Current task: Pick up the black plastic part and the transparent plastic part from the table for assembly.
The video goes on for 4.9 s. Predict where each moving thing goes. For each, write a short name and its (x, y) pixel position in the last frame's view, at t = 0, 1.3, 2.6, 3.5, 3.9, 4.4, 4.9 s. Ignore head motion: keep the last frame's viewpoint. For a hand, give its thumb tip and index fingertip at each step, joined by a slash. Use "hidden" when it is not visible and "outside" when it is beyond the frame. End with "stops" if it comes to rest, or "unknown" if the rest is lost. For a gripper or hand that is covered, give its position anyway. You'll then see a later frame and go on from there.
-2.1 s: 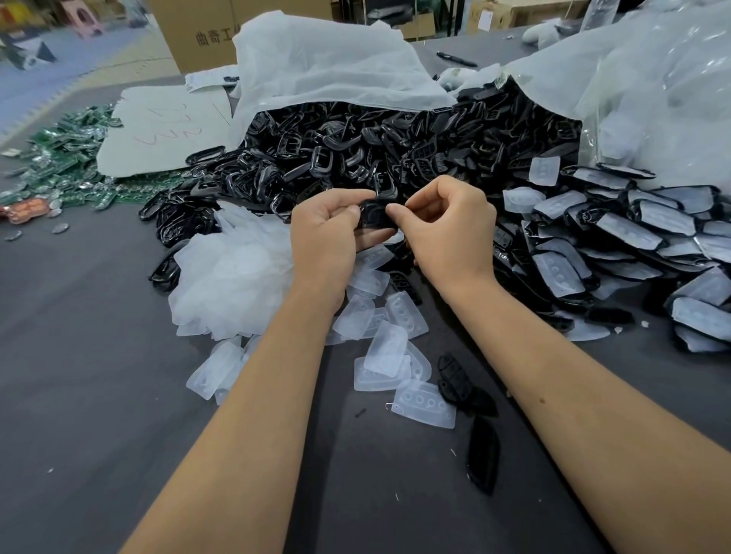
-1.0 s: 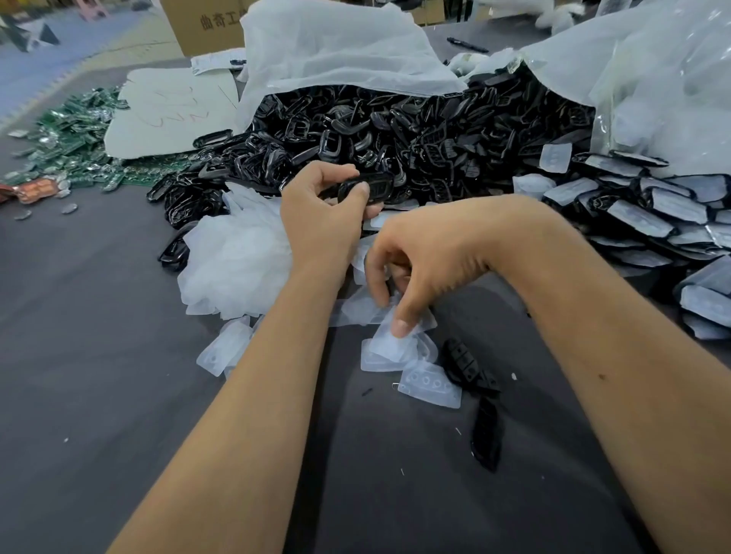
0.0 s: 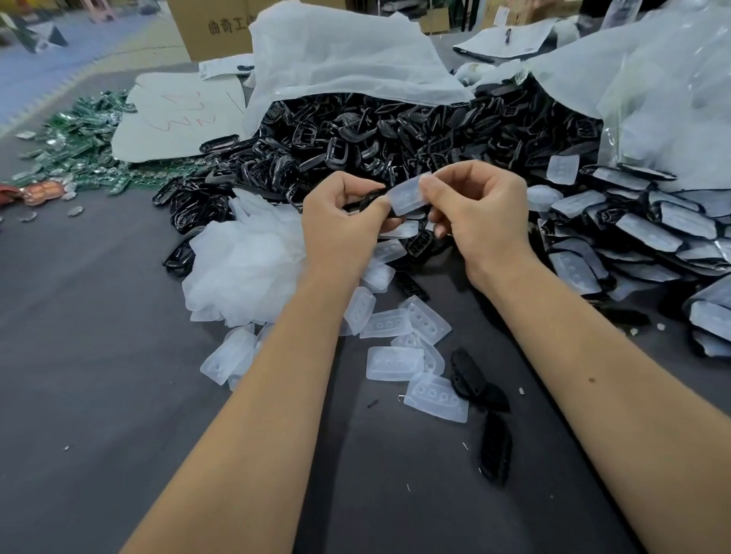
black key fob shell: (372, 202) (392, 202) (401, 203) stops
left hand: (382, 204)/(377, 199) (393, 210)/(391, 201) (388, 207)/(389, 202) (391, 209)/(392, 201) (388, 204)/(393, 197) stops
right hand: (423, 184)/(430, 191) (415, 181)/(423, 195) (421, 197)/(419, 195) (418, 191)/(420, 199) (415, 192)/(413, 199) (420, 192)/(412, 193) (419, 200)/(413, 198)

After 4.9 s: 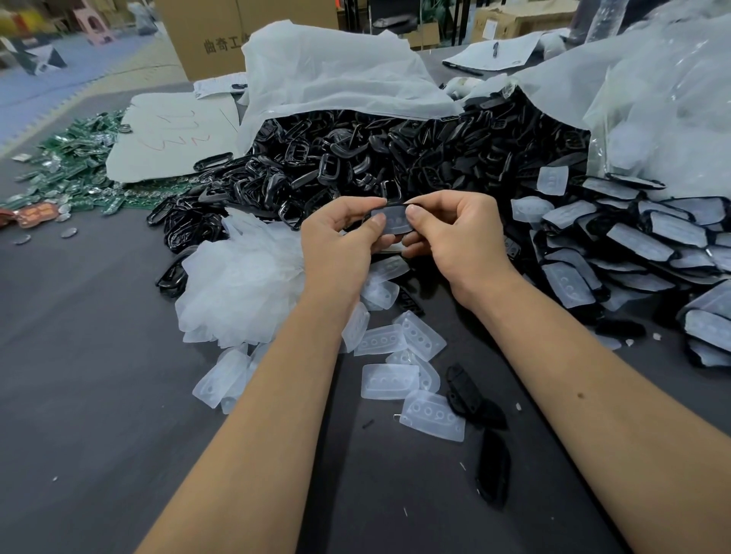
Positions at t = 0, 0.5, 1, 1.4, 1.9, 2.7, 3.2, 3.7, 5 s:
black key fob shell: (392, 218) (390, 218) (395, 216) (396, 218) (382, 219) (388, 197) (390, 203) (393, 197) (400, 218)
left hand: (379, 222)/(386, 208) (374, 220)/(378, 209) (380, 219)/(385, 209) (382, 217)/(385, 214) (369, 221)/(373, 214) (376, 201)/(383, 195) (378, 204)/(388, 202) (380, 203)/(382, 200) (393, 222)/(386, 212)
right hand: (410, 214)/(405, 213) (426, 204)/(408, 212) (423, 206)/(412, 206) (415, 207)/(408, 208) (392, 228)/(392, 214) (409, 205)/(397, 201) (410, 216)/(405, 196) (412, 213)/(408, 175) (409, 213)/(419, 216)

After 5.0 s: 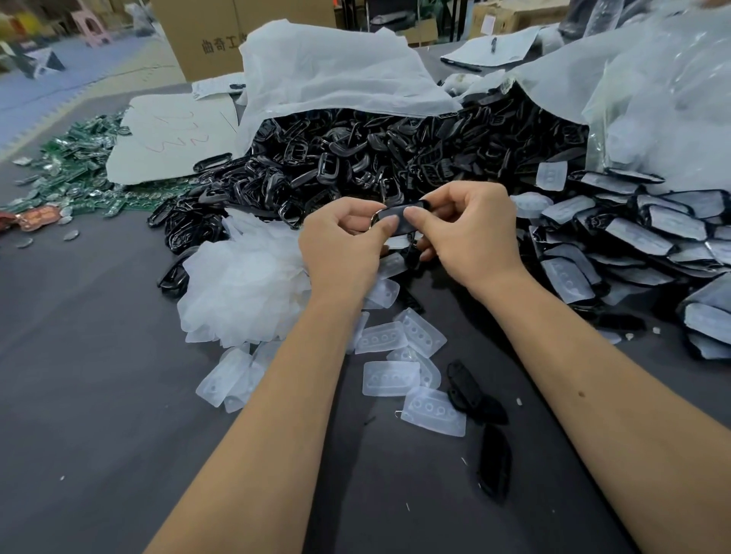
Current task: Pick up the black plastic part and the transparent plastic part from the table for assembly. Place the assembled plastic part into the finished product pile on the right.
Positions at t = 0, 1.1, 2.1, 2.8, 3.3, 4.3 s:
black shell with translucent pad: hidden hidden (421, 245) (436, 239) (446, 234) hidden
left hand: (393, 220)/(385, 210) (560, 159)/(551, 173) (357, 228)/(364, 224) (353, 211)/(371, 206) (423, 227)/(422, 228) (375, 202)/(366, 226)
right hand: (408, 210)/(419, 213) (703, 143)/(695, 159) (411, 253)/(425, 241) (404, 286)/(427, 278) (456, 217)/(441, 219) (426, 186)/(404, 195)

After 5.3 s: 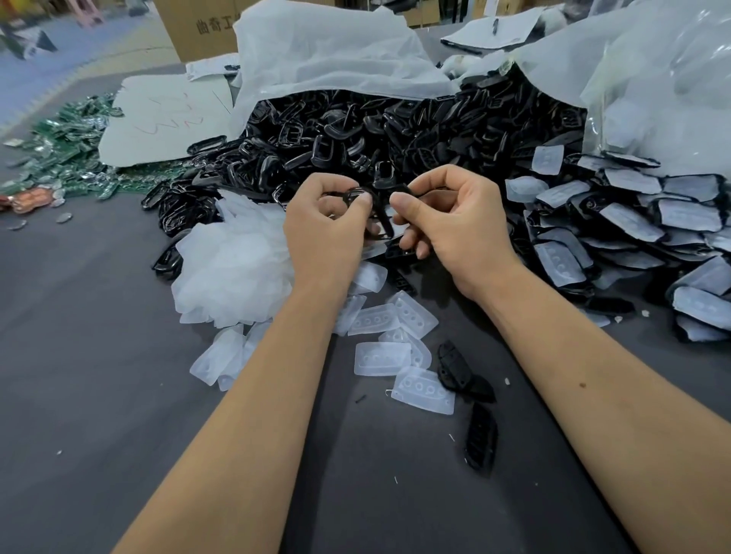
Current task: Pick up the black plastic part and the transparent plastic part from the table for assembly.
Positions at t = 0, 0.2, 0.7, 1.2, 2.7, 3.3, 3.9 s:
black key fob shell: (363, 202) (374, 210) (365, 206) (368, 205) (385, 207) (356, 196) (360, 202)
small black button insert: (384, 219) (401, 193) (405, 200) (402, 201) (390, 206) hidden hidden
left hand: (364, 199)/(357, 191) (356, 199)/(346, 208) (352, 209)/(358, 200) (344, 215)/(359, 197) (380, 212)/(380, 197) (347, 202)/(348, 184) (350, 206)/(351, 194)
right hand: (394, 199)/(410, 198) (410, 201)/(407, 186) (435, 193)/(407, 177) (412, 205)/(410, 187) (394, 213)/(407, 208) (353, 233)/(390, 218) (360, 345)/(367, 337)

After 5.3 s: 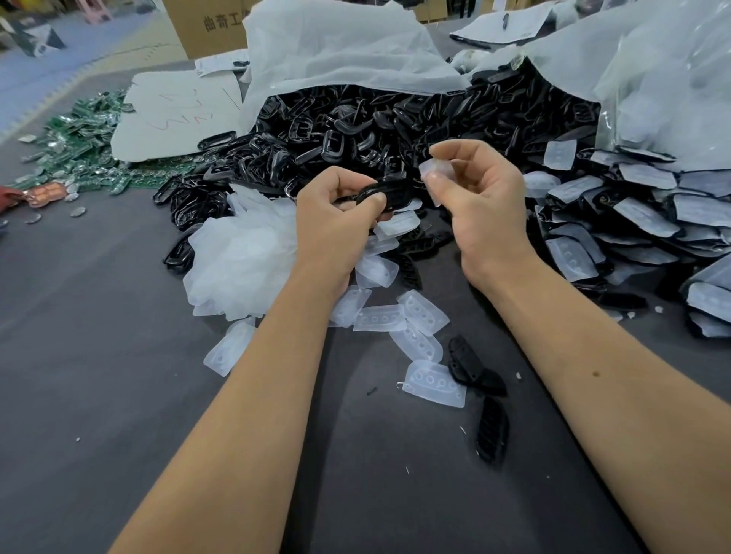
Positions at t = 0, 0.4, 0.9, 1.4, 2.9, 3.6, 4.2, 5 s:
translucent button pad: (437, 172) (404, 188) (399, 186) (398, 190) (396, 201) stops
left hand: (377, 202)/(375, 194) (382, 202)/(378, 190) (377, 203)/(378, 191) (376, 202)/(378, 188) (379, 197)/(386, 193) (381, 200)/(387, 186) (381, 204)/(387, 190) (393, 200)/(386, 192)
right hand: (430, 177)/(433, 160) (413, 187)/(404, 177) (422, 172)/(417, 180) (412, 189)/(418, 179) (412, 187)/(423, 195) (416, 186)/(413, 196) (420, 180)/(412, 195) (414, 192)/(411, 183)

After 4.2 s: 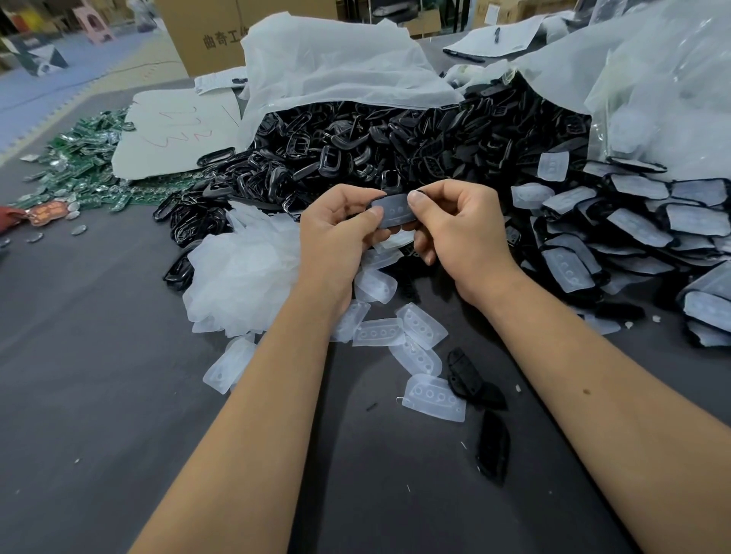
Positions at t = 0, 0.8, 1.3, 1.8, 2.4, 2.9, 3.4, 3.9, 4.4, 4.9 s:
black key fob shell: (394, 209) (392, 211) (388, 209) (394, 211) (394, 216) (388, 212) (383, 214) (370, 201) (382, 197) (384, 199)
left hand: (377, 218)/(383, 204) (389, 214)/(382, 206) (385, 211)/(378, 208) (391, 214)/(381, 211) (384, 217)/(383, 214) (376, 215)/(376, 211) (372, 218)/(373, 212) (336, 179)/(366, 199) (369, 198)/(378, 200) (373, 200)/(379, 201)
right hand: (415, 194)/(408, 209) (410, 206)/(407, 197) (422, 192)/(422, 193) (417, 201)/(418, 203) (408, 205)/(407, 208) (402, 213)/(398, 204) (397, 208)/(399, 190) (391, 213)/(390, 209) (404, 211)/(393, 193) (406, 215)/(394, 193)

